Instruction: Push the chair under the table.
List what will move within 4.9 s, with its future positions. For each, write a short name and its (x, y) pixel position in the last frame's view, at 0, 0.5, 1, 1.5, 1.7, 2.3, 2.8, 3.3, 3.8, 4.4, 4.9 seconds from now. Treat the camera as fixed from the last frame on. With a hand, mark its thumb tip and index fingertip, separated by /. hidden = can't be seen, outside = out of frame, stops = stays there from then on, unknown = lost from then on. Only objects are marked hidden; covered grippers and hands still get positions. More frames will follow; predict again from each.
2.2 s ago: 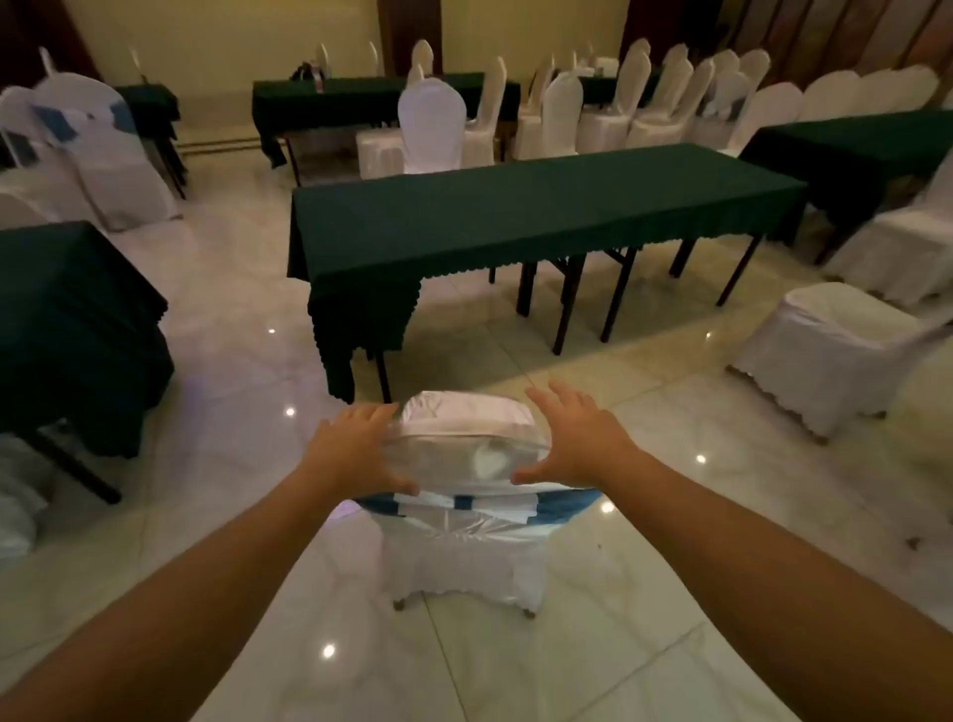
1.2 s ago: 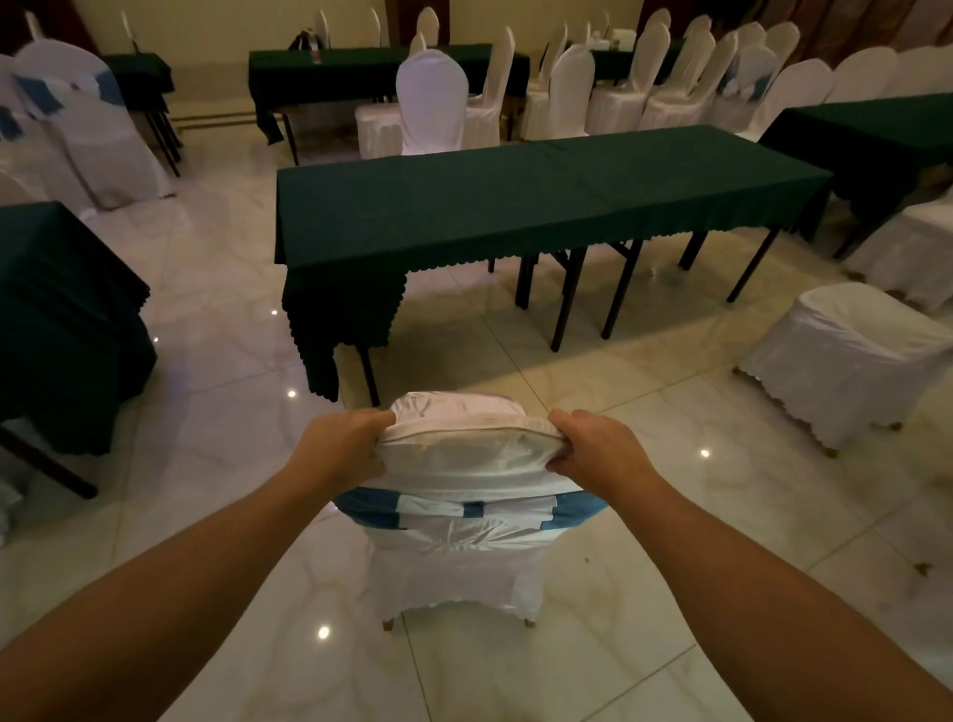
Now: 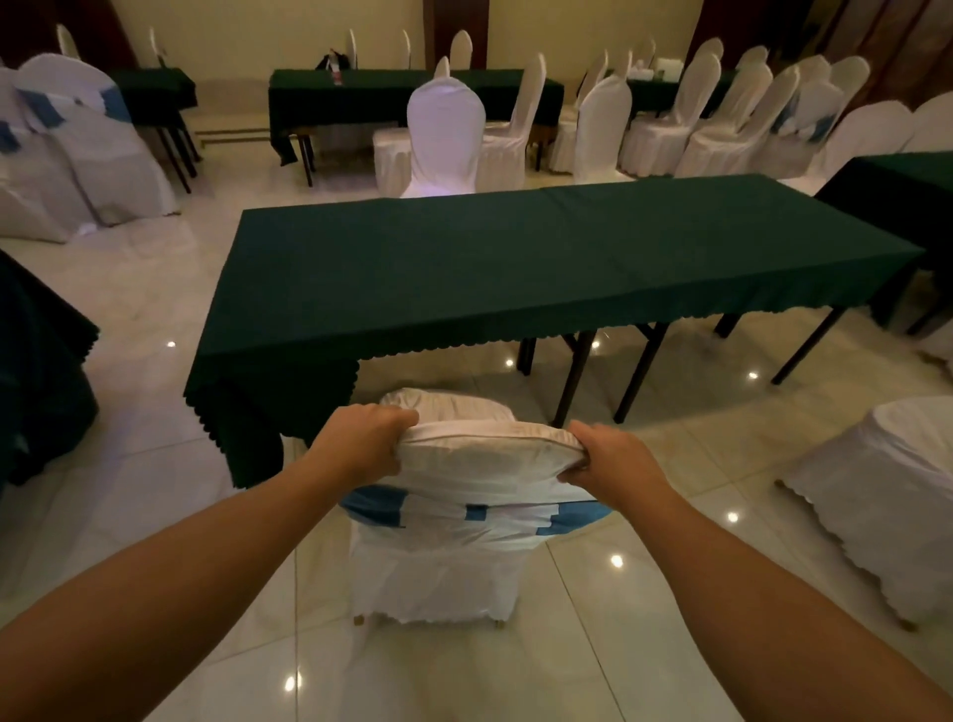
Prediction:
white covered chair with blue sash: (459, 503) (491, 385) (507, 326) (474, 319) (464, 319) (467, 323) (455, 429) stops
left hand: (401, 465)/(409, 438) (433, 361)/(439, 339) (450, 313)/(450, 297) (415, 314)/(412, 299) (404, 315)/(401, 298) (429, 313)/(414, 302) (477, 291)/(445, 249) (611, 289)/(609, 229) outside outside outside
right hand: (562, 476)/(573, 451) (549, 358)/(555, 334) (552, 305)/(558, 284) (514, 295)/(519, 275) (508, 301)/(511, 278) (516, 299)/(517, 282) (508, 300)/(515, 249) (637, 298)/(684, 237) outside outside outside

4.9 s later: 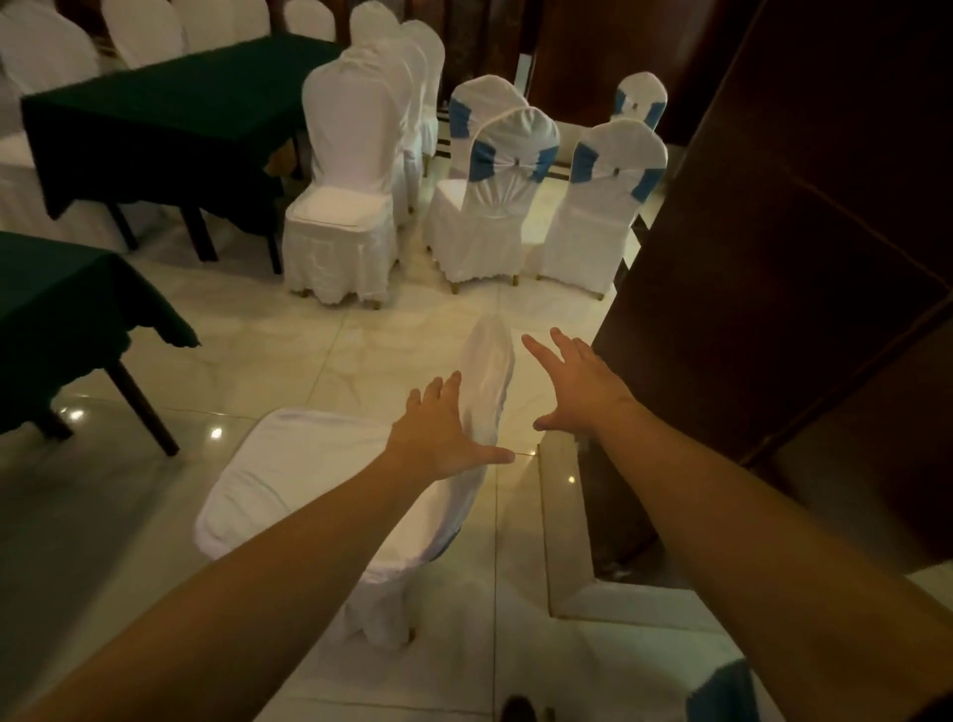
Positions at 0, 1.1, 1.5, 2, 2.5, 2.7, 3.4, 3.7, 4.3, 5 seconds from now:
white covered chair with blue sash: (372, 491) (365, 487) (315, 486) (184, 530) (100, 545) (74, 535) (4, 509) outside (15, 528) (5, 536)
left hand: (518, 457)/(454, 371) (403, 411)/(386, 375) (299, 424)/(271, 390) (87, 538)/(24, 512) outside outside outside outside outside outside
right hand: (532, 428)/(529, 332) (435, 319)/(421, 309) (350, 323)/(325, 310) (175, 383)/(141, 383) (21, 389)/outside (3, 366)/outside outside outside outside outside

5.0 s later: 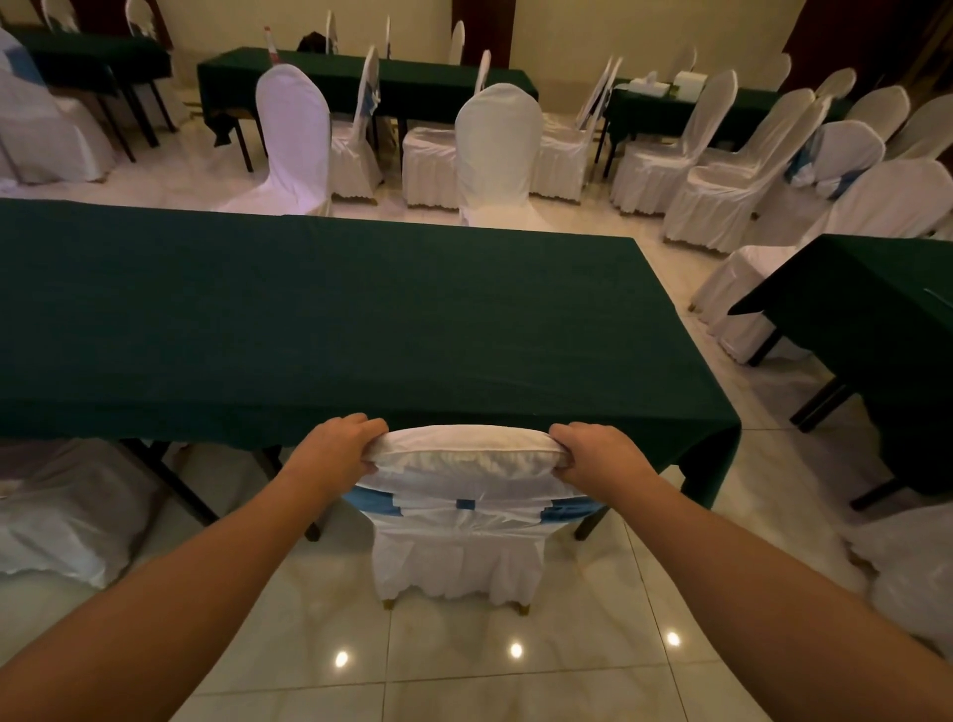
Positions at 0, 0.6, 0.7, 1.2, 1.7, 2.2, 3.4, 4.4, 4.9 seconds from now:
white covered chair with blue sash: (463, 509) (467, 508) (470, 510) (503, 174) stops
left hand: (379, 466)/(382, 442) (388, 466)/(390, 440) (391, 469)/(393, 443) (438, 445)/(432, 366) (641, 354)/(621, 264) outside/(944, 208) (795, 140)/(764, 117) (621, 73)/(595, 63) (561, 59)/(537, 52)
right hand: (549, 466)/(550, 454) (556, 471)/(554, 451) (558, 475)/(556, 451) (515, 422)/(533, 362) (673, 364)/(715, 307) outside (816, 141)/(816, 115) (631, 72)/(625, 55) (563, 59)/(550, 46)

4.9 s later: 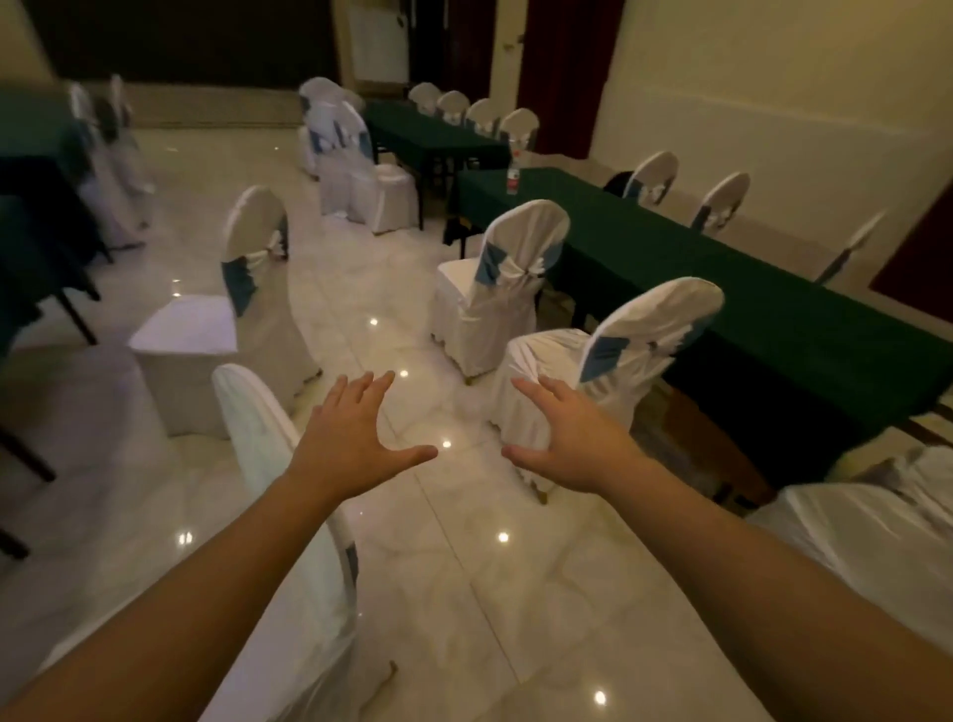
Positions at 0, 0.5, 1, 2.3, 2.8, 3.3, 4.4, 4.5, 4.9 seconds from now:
white covered chair with blue sash: (268, 581) (268, 581) (268, 581) (266, 557) (224, 558) (144, 548) outside outside outside
left hand: (435, 447)/(389, 368) (330, 326)/(263, 296) (213, 370)/(101, 390) (289, 485)/(259, 497) (207, 486)/(168, 484) (95, 468)/(47, 466) outside outside outside
right hand: (502, 447)/(518, 372) (366, 325)/(345, 276) (222, 348)/(150, 311) (247, 405)/(215, 393) (215, 392)/(174, 387) (127, 382)/(91, 369) outside outside outside

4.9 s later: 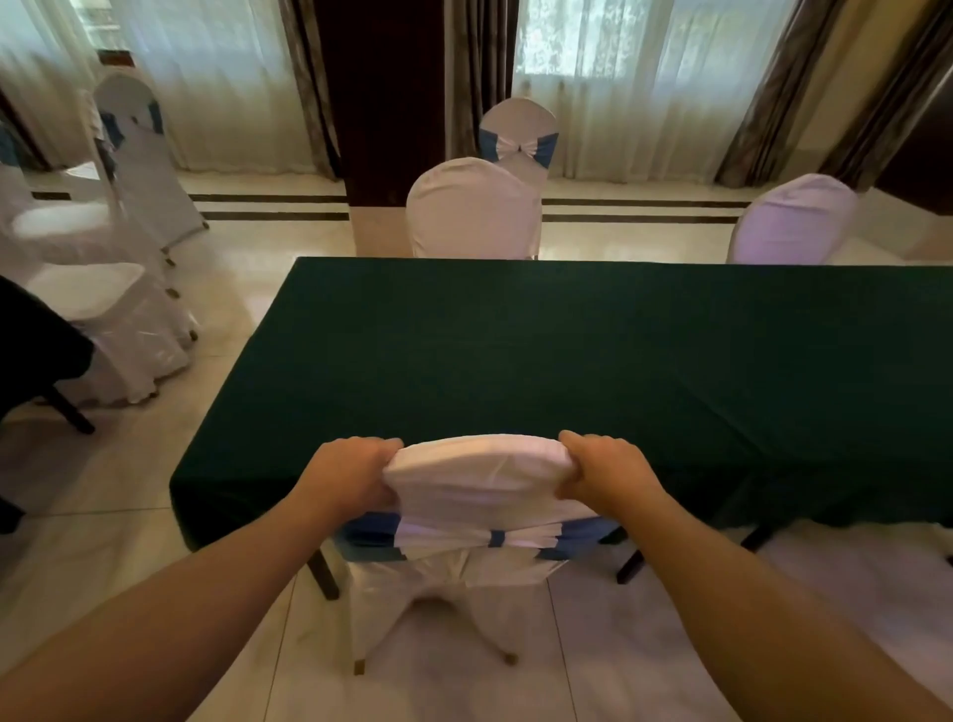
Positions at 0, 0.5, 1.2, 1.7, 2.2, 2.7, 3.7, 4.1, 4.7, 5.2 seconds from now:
white covered chair with blue sash: (465, 539) (444, 531) (429, 543) (463, 541) stops
left hand: (410, 499)/(394, 472) (366, 507)/(352, 482) (387, 513)/(371, 433) (534, 506)/(514, 375) outside unknown
right hand: (553, 491)/(559, 458) (511, 483)/(513, 452) (498, 502)/(501, 442) (589, 516)/(640, 414) outside unknown

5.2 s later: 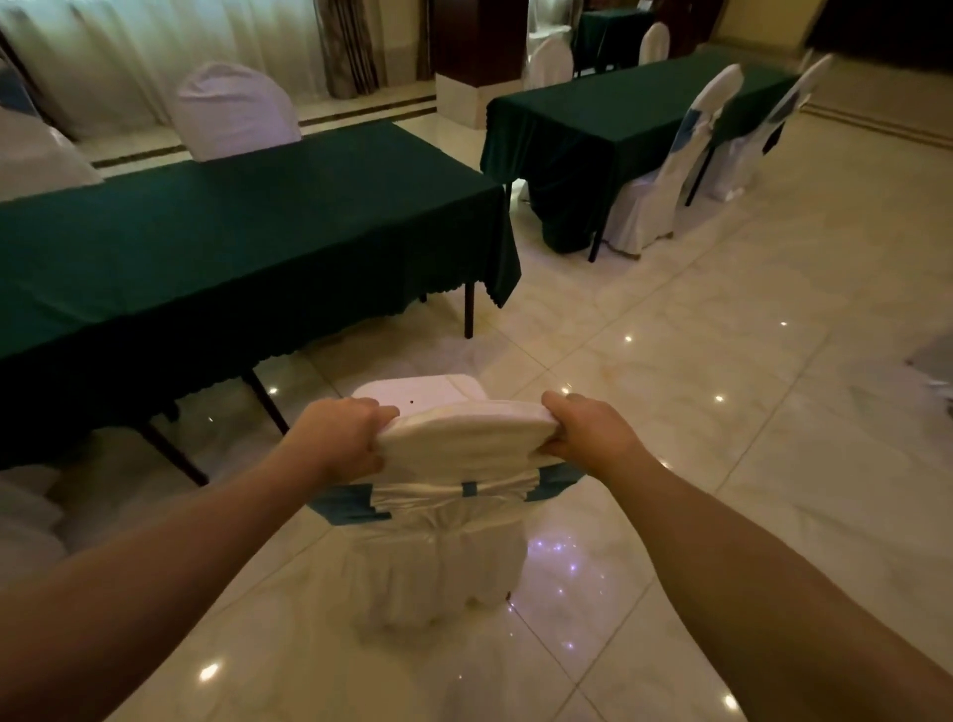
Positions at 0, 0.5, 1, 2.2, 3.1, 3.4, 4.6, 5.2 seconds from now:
white covered chair with blue sash: (451, 499) (466, 420) (488, 351) (455, 226) (449, 196) (456, 205) (430, 222) (412, 224)
left hand: (387, 457)/(390, 434) (443, 358)/(443, 338) (482, 279)/(483, 262) (420, 194)/(415, 185) (435, 187)/(409, 156) (433, 190)/(411, 168) (386, 211)/(379, 200) (364, 211)/(357, 200)
right hand: (539, 446)/(553, 418) (560, 348)/(565, 325) (567, 284)/(571, 260) (483, 183)/(484, 165) (465, 175)/(460, 152) (475, 182)/(468, 165) (451, 188)/(448, 179) (434, 190)/(432, 182)

